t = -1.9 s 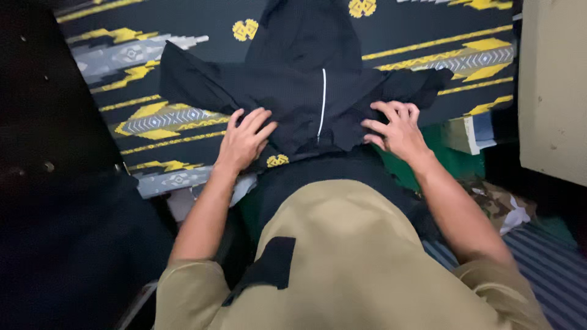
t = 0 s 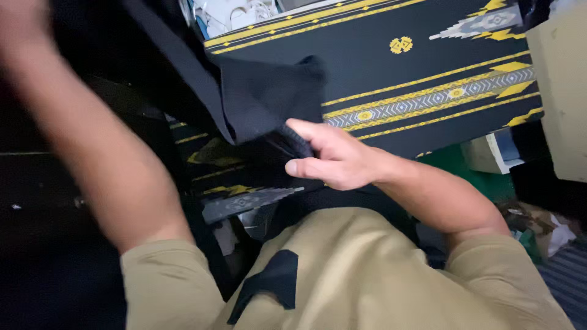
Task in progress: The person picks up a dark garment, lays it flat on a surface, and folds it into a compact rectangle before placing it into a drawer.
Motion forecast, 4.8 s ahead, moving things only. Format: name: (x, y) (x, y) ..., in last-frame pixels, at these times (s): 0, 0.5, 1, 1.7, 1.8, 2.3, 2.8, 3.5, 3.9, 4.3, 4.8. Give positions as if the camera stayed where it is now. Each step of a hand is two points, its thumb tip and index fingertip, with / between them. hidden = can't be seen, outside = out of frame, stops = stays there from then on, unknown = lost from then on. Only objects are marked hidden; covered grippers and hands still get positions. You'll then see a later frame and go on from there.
black T-shirt: (197, 69) (375, 55) (391, 56) (352, 62) (356, 61) (342, 62) (345, 71) (342, 72) (340, 72) (335, 72) (300, 51)
right hand: (294, 170)/(295, 159) (518, 97)/(505, 66) (499, 117)/(502, 115) (511, 64)/(515, 69) (512, 58)/(519, 59) (422, 127)/(449, 124) (453, 122)/(448, 123) (451, 122)/(451, 113) (436, 130)/(438, 121) (418, 125)/(437, 106) (277, 109)/(254, 101)

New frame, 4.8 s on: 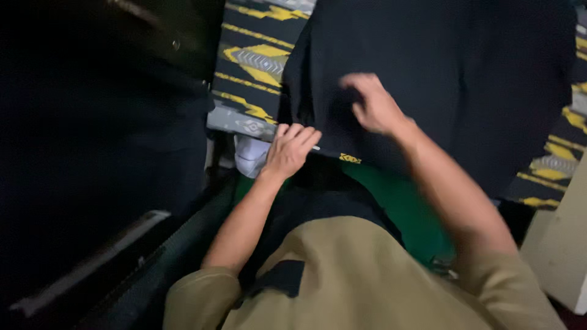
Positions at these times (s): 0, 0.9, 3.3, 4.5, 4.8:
black T-shirt: (436, 69) (403, 78) (410, 69) (447, 104) (441, 127)
left hand: (306, 144)/(316, 133) (267, 135)/(267, 124) (250, 146)/(246, 143) (271, 156)/(260, 143) (310, 158)/(302, 134)
right hand: (359, 105)/(344, 83) outside unknown

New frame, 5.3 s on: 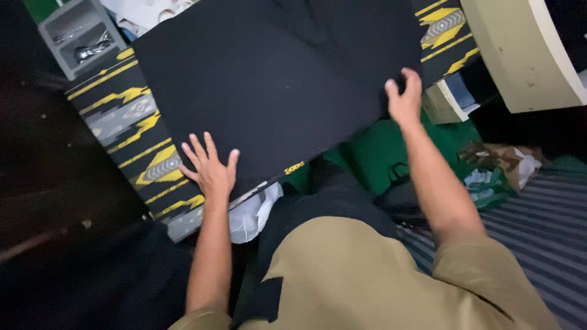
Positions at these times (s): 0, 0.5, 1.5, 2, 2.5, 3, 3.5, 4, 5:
black T-shirt: (280, 73) (300, 72) (327, 51) (332, 43) (335, 41) (336, 39) (314, 43) (315, 39) (281, 78)
left hand: (237, 152)/(205, 133) (223, 126)/(189, 111) (212, 19)/outside outside outside outside outside (328, 48)/(303, 7) (278, 97)/(258, 70)
right hand: (387, 83)/(403, 66) (447, 41)/(458, 39) outside outside outside outside outside (377, 29)/outside (393, 59)/(411, 52)

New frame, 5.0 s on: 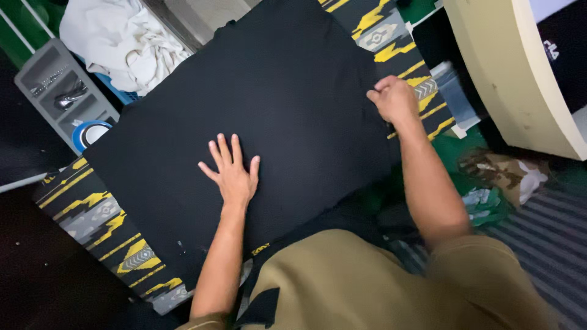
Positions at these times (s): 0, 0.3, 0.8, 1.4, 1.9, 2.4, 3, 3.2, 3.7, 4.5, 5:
black T-shirt: (257, 138) (240, 155) (248, 150) (247, 148) (253, 145) (256, 152) (264, 148) (259, 144) (257, 145) (256, 164) (291, 132)
left hand: (258, 156)/(234, 135) (300, 128)/(290, 114) (319, 104)/(318, 97) (361, 71)/(362, 55) (358, 109)/(399, 93) (356, 92)/(375, 82) (365, 125)/(376, 100) (366, 129)/(375, 92) (376, 157)/(384, 120) (348, 207)/(340, 180) (294, 242)/(277, 226)
right hand: (366, 94)/(383, 83) (315, 135)/(316, 124) (338, 145)/(344, 128) (393, 129)/(394, 126) (368, 129)/(377, 124) (387, 144)/(396, 122) (392, 155)/(406, 146) (388, 172)/(400, 168) (386, 196)/(392, 198) (391, 189)/(395, 187) (406, 168)/(410, 159)

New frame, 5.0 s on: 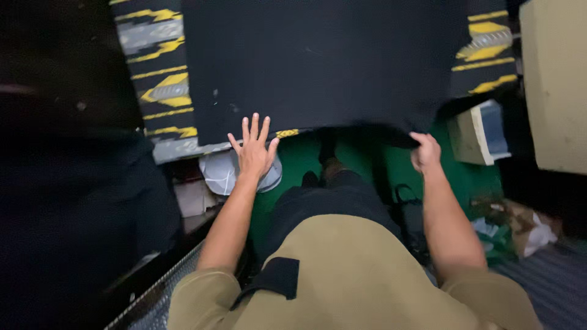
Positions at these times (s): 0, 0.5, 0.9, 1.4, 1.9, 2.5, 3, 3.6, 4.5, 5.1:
black T-shirt: (321, 46) (317, 44) (310, 39) (260, 25) (206, 27) (208, 35) (194, 36) (211, 19) (302, 20) (302, 20)
left hand: (277, 141)/(267, 118) (226, 119)/(204, 104) (192, 116)/(189, 115) (176, 106)/(169, 109) (152, 110)/(157, 112) (155, 134)/(153, 135) (154, 149)/(149, 150) (194, 138)/(161, 131) (246, 110)/(211, 83) (263, 99)/(236, 69)
right hand: (412, 130)/(419, 127) (414, 133)/(413, 124) (400, 119)/(417, 109) (332, 86)/(335, 63) (151, 81)/(135, 73) (149, 84)/(150, 78) (132, 43)/(120, 29) (183, 67)/(163, 43) (364, 31)/outside (366, 51)/(383, 19)

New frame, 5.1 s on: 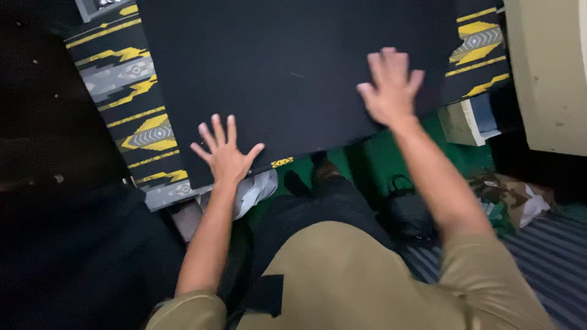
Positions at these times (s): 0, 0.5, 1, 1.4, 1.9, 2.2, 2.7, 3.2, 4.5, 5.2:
black T-shirt: (307, 64) (307, 64) (307, 64) (307, 64) (309, 81) (317, 79) (315, 82) (292, 45) (298, 31) (386, 30)
left hand: (264, 147)/(230, 118) (267, 138)/(239, 110) (232, 141)/(200, 121) (253, 156)/(231, 131) (238, 193)/(230, 180) (228, 191)/(227, 184) (199, 176)/(198, 171) (133, 98)/(134, 93) (311, 100)/(308, 75) (448, 49)/(433, 36)
right hand: (364, 89)/(378, 57) (326, 80)/(335, 46) (376, 81)/(395, 48) (365, 126)/(376, 97) (408, 127)/(432, 105) (415, 124)/(421, 101) (439, 142)/(438, 128) (446, 44)/(441, 35) (428, 77)/(427, 75) (452, 109)/(458, 94)

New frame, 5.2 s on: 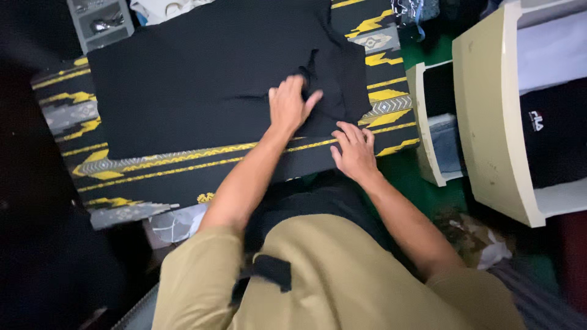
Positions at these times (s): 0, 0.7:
left hand: (318, 95)/(302, 84) (270, 98)/(276, 91)

